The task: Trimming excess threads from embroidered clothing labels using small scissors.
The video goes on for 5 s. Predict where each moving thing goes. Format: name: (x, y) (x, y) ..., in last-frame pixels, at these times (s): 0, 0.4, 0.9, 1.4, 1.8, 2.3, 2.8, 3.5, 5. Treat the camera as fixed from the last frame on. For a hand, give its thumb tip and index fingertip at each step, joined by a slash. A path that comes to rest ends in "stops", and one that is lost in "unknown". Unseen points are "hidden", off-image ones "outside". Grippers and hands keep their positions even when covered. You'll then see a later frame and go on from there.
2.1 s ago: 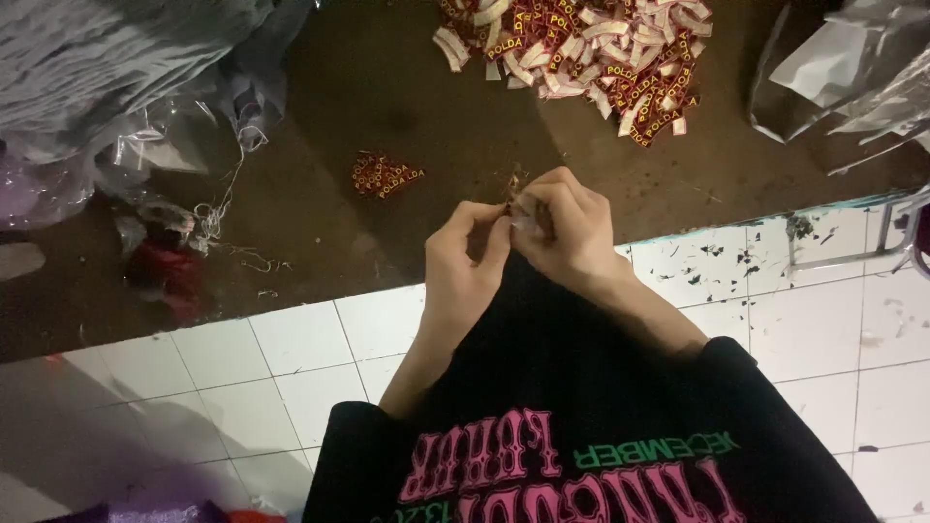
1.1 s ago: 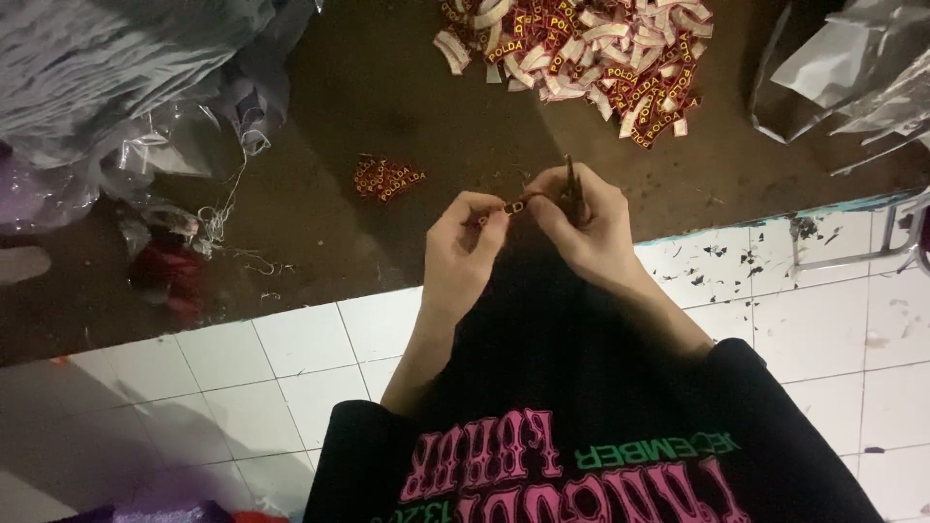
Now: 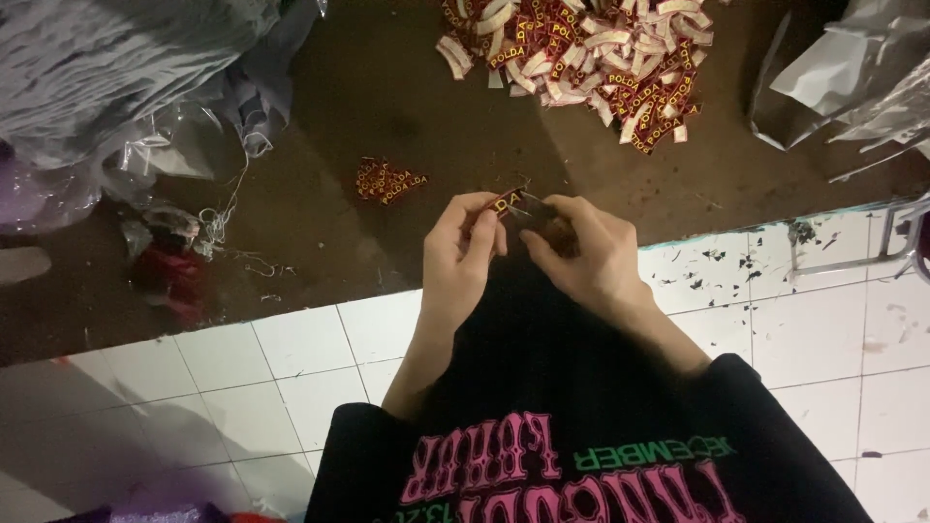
small metal thread snips: (535, 211) (568, 235) (556, 245) (531, 209) (530, 210) (535, 225) (534, 224) (544, 215) (549, 207)
maroon POLDA embroidered label: (507, 200) (511, 211) (507, 205) (501, 196) (504, 196) (509, 208) (509, 211) (496, 219) (497, 215)
right hand: (526, 236)/(542, 204) (538, 224)/(542, 204) (530, 238)/(531, 234) (522, 235)/(545, 207) (521, 233)/(545, 212) (525, 238)/(530, 222) (531, 242)/(539, 219) (531, 236)/(543, 200) (533, 233)/(549, 200)

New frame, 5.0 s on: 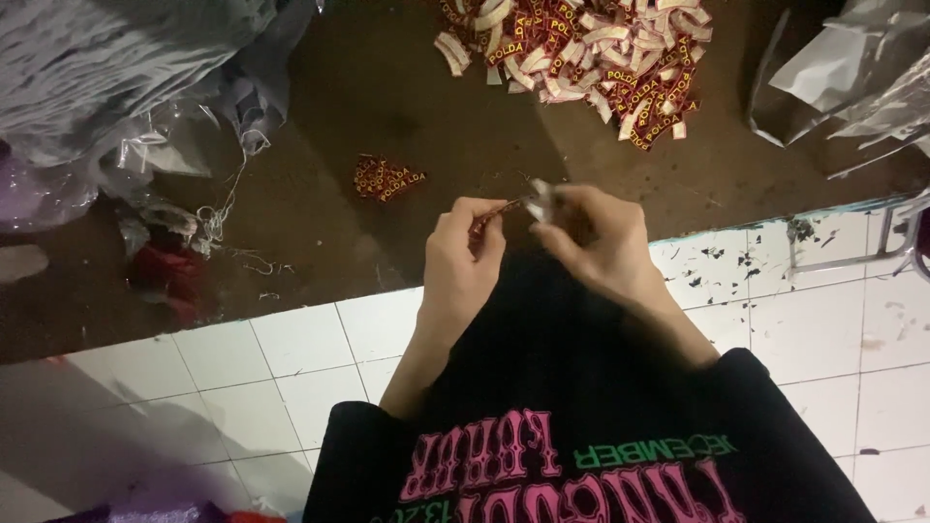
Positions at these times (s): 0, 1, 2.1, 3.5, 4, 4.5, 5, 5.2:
small metal thread snips: (549, 206) (561, 222) (574, 215) (560, 138) (524, 82) (553, 159) (569, 232) (553, 225)
maroon POLDA embroidered label: (497, 214) (508, 220) (505, 220) (398, 187) stops
maroon POLDA embroidered label: hidden hidden hidden hidden hidden (515, 149) (522, 203) (528, 200)
left hand: (498, 220)/(504, 212) (517, 224)/(525, 221) (509, 217)/(523, 217) (386, 194)/(370, 190) (456, 200)/(450, 195) (500, 187)/(479, 164) (505, 203)/(519, 199) (523, 219)/(530, 199)
right hand: (533, 232)/(549, 200) (544, 215)/(550, 207) (530, 230)/(547, 191) (548, 141)/(564, 141) (523, 97)/(541, 83) (533, 171)/(529, 152) (535, 226)/(549, 217) (532, 217)/(542, 209)

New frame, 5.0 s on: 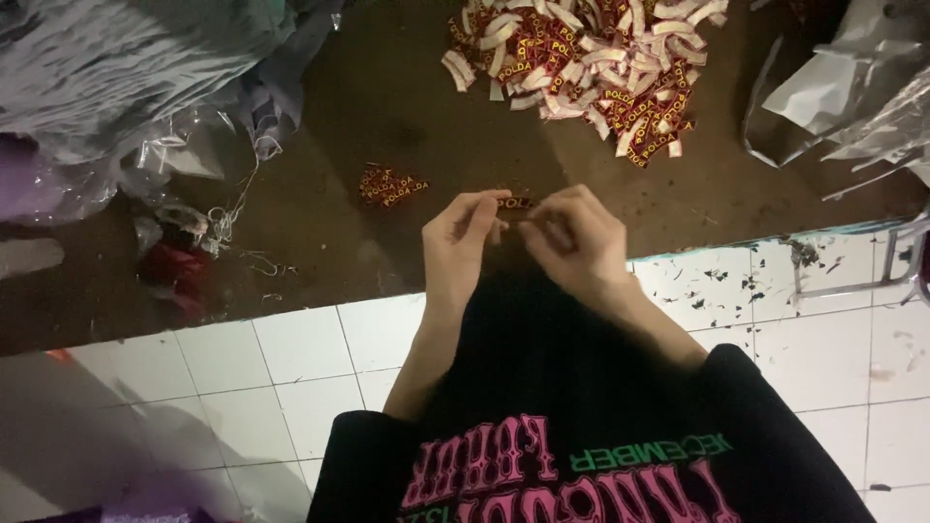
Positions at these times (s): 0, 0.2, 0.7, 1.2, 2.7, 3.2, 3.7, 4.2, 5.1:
small metal thread snips: (555, 232) (540, 225) (548, 242) (529, 223) (567, 190) (575, 216) (574, 205) (562, 202) (531, 216)
maroon POLDA embroidered label: (510, 203) (515, 199) (524, 200) (528, 192) (521, 194) (515, 194) (514, 189) (511, 189) (510, 196)
left hand: (493, 202)/(507, 199) (509, 217)/(515, 197) (493, 216)/(501, 205) (508, 218)/(510, 207) (495, 211)/(503, 204) (495, 210)/(509, 211) (494, 203)/(516, 214) (490, 204)/(509, 220) (510, 211)/(516, 201)
right hand: (523, 227)/(535, 217) (520, 218)/(529, 210) (537, 246)/(544, 253) (523, 214)/(524, 213) (542, 201)/(542, 196) (541, 217)/(548, 193) (553, 212)/(568, 186) (541, 211)/(554, 189) (523, 203)/(522, 192)

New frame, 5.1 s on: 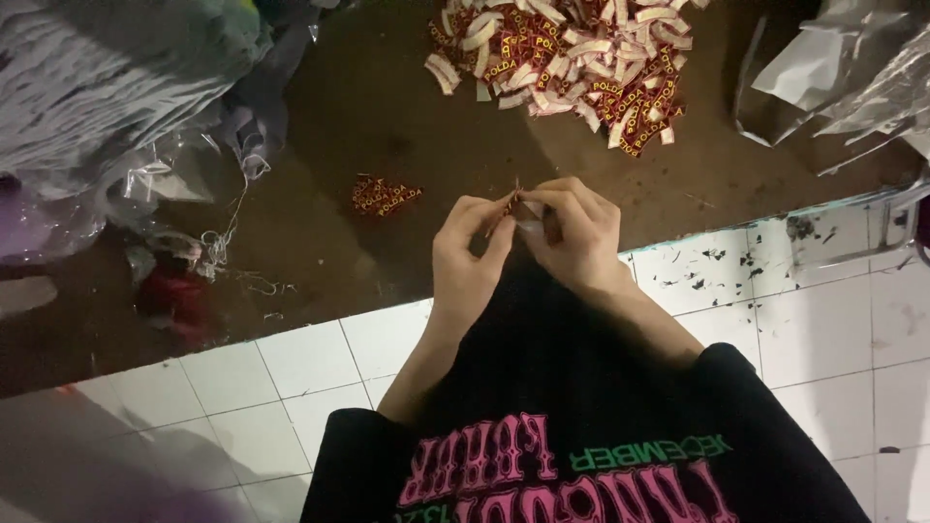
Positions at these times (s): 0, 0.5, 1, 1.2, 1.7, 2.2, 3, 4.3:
small metal thread snips: (533, 221) (564, 217) (537, 214) (542, 212) (549, 226) (591, 187) (551, 217) (538, 212)
left hand: (513, 218)/(518, 208) (497, 214)/(507, 215) (494, 217)/(510, 219) (496, 216)/(515, 218) (513, 220)/(523, 215) (509, 228)/(521, 217) (504, 223)/(517, 212) (500, 220)/(513, 203)
right hand: (525, 208)/(523, 198) (539, 217)/(540, 200) (526, 228)/(531, 209) (530, 226)/(541, 205) (533, 205)/(531, 199) (567, 194)/(558, 206) (537, 237)/(544, 221) (529, 232)/(537, 208)

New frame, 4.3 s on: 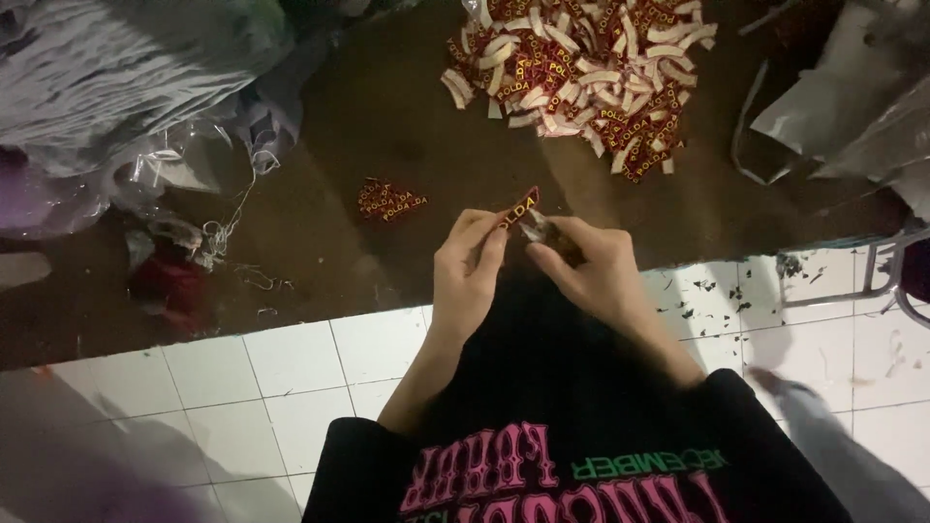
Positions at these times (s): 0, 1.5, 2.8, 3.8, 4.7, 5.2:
small metal thread snips: (541, 230) (563, 209) (530, 225) (588, 194) (527, 219) (524, 221)
left hand: (504, 233)/(518, 219) (498, 219)/(510, 212) stops
right hand: (530, 248)/(540, 225) (548, 235)/(574, 205) (526, 238)/(534, 223) (565, 200)/(579, 174) (518, 246)/(534, 222) (521, 237)/(529, 219)

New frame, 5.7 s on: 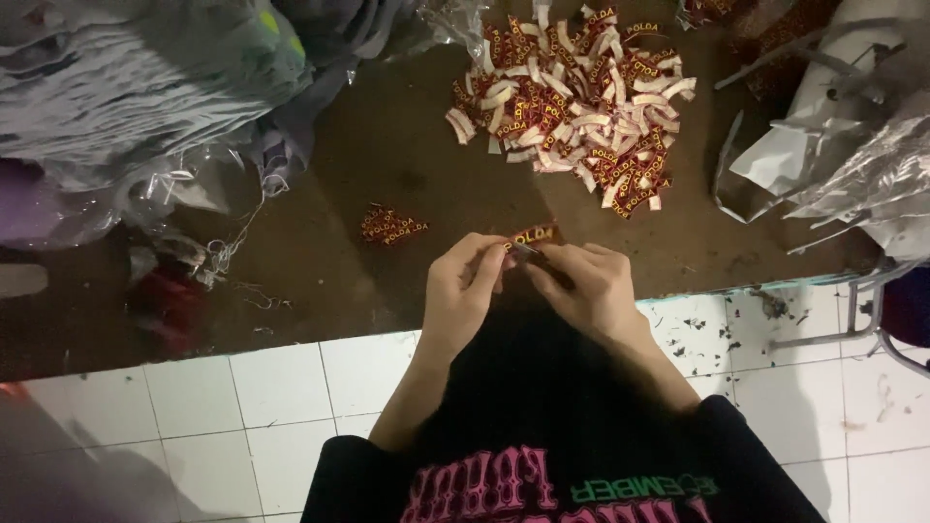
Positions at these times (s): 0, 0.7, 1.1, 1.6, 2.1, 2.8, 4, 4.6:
small metal thread snips: (529, 254) (595, 229) (551, 251) (542, 249) (540, 251) (542, 250) (578, 240) (532, 232)
maroon POLDA embroidered label: (530, 237) (542, 243) (533, 225) (534, 225) (527, 227) (530, 229) (520, 250) (457, 232)
left hand: (502, 252)/(515, 250) (528, 249)/(533, 255) (508, 234)/(515, 234) (508, 233)/(520, 239) (499, 240)/(515, 243) (506, 242)/(517, 239) (524, 253)/(531, 254) (450, 240)/(451, 235)
right hand: (526, 270)/(534, 253) (563, 249)/(559, 239) (539, 272)/(563, 246) (530, 266)/(553, 244) (536, 275)/(551, 249) (534, 269)/(546, 251) (545, 248)/(549, 230) (510, 245)/(507, 236)

